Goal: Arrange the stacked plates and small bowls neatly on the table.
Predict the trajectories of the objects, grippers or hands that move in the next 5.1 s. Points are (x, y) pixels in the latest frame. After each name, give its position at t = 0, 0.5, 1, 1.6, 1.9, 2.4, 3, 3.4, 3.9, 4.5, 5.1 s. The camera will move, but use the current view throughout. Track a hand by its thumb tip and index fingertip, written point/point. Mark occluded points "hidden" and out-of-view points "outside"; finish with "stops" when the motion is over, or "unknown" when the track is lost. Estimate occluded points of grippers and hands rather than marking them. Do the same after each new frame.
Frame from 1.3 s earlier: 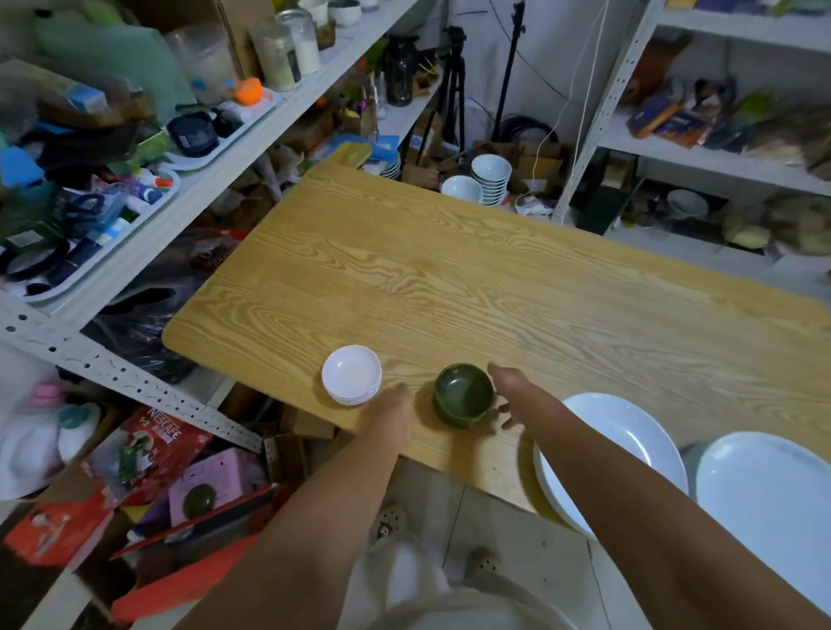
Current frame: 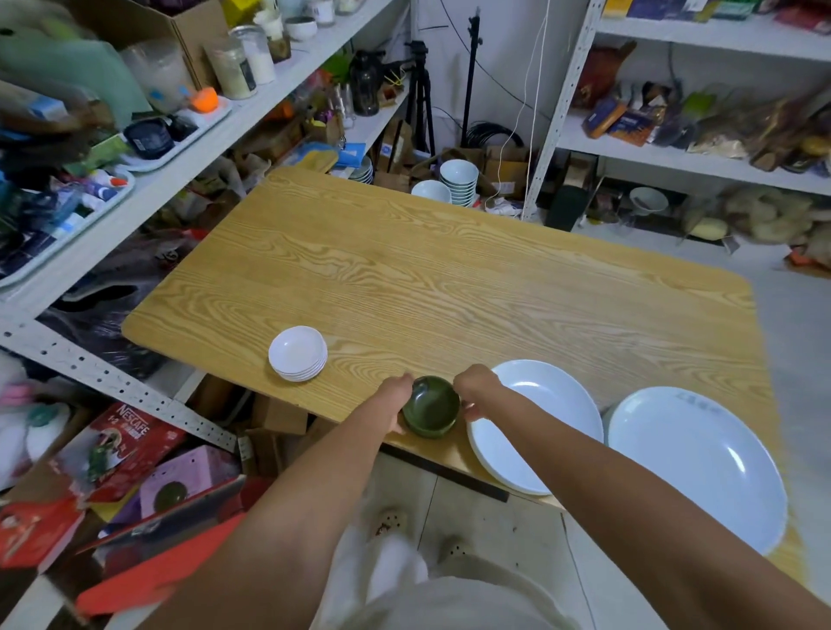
stack of small green bowls: (431, 405) (441, 406) (442, 406) (439, 415) (439, 418) (437, 421) stops
stack of small white bowls: (297, 353) (297, 353) (297, 353) (297, 353) (297, 353) (297, 353) (297, 353) (319, 359) (369, 387) (381, 397) (382, 397)
left hand: (411, 373)/(408, 387) (423, 366)/(425, 387) (401, 415)/(408, 416) (395, 415)/(406, 426) (387, 413)/(403, 428) (390, 405)/(408, 424) (261, 323)/(272, 342) (294, 328)/(308, 353) (345, 345)/(360, 372) (328, 397)/(352, 420) (341, 406)/(376, 420)
right hand: (458, 394)/(452, 398) (478, 385)/(479, 394) (431, 357)/(438, 370) (423, 372)/(437, 392) (424, 374)/(439, 390) (421, 372)/(436, 386) (353, 308)/(364, 326) (316, 318)/(326, 339) (366, 341)/(380, 360) (380, 356)/(391, 369) (394, 355)/(405, 378)

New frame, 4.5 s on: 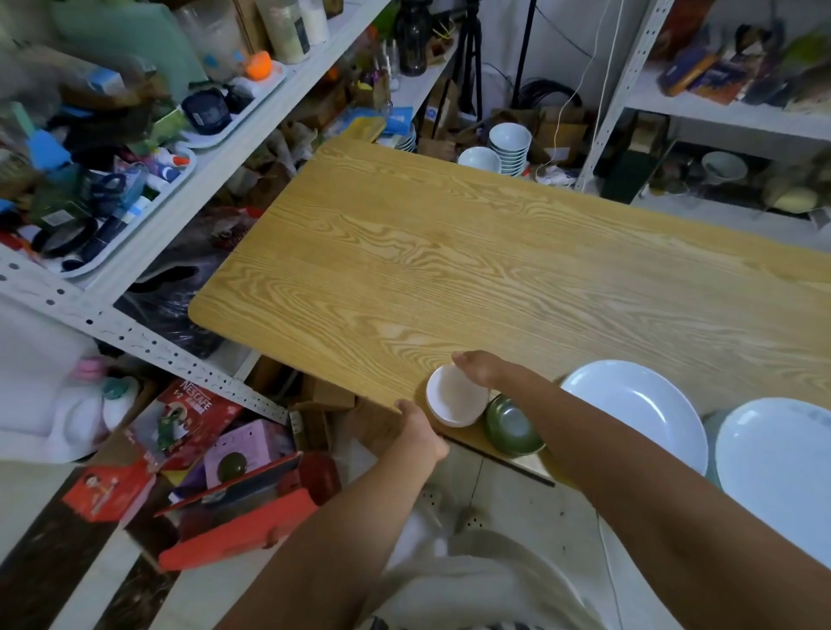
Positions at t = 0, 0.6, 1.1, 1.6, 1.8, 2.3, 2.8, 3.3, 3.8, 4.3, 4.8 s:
left hand: (402, 394)/(423, 415) (416, 404)/(449, 417) (465, 417)/(499, 423) (441, 417)/(483, 413) (413, 411)/(453, 407) (404, 395)/(450, 403) (406, 397)/(452, 406) (463, 425)/(514, 445) (518, 493)/(535, 501) (605, 510)/(622, 471) (655, 558)/(649, 544)
right hand: (456, 352)/(462, 364) (470, 351)/(478, 374) (498, 368)/(510, 390) (496, 368)/(498, 388) (466, 359)/(468, 359) (454, 357)/(460, 367) (451, 362)/(460, 372) (494, 366)/(507, 385) (551, 338)/(547, 366) (633, 367)/(633, 370) (685, 362)/(675, 373)

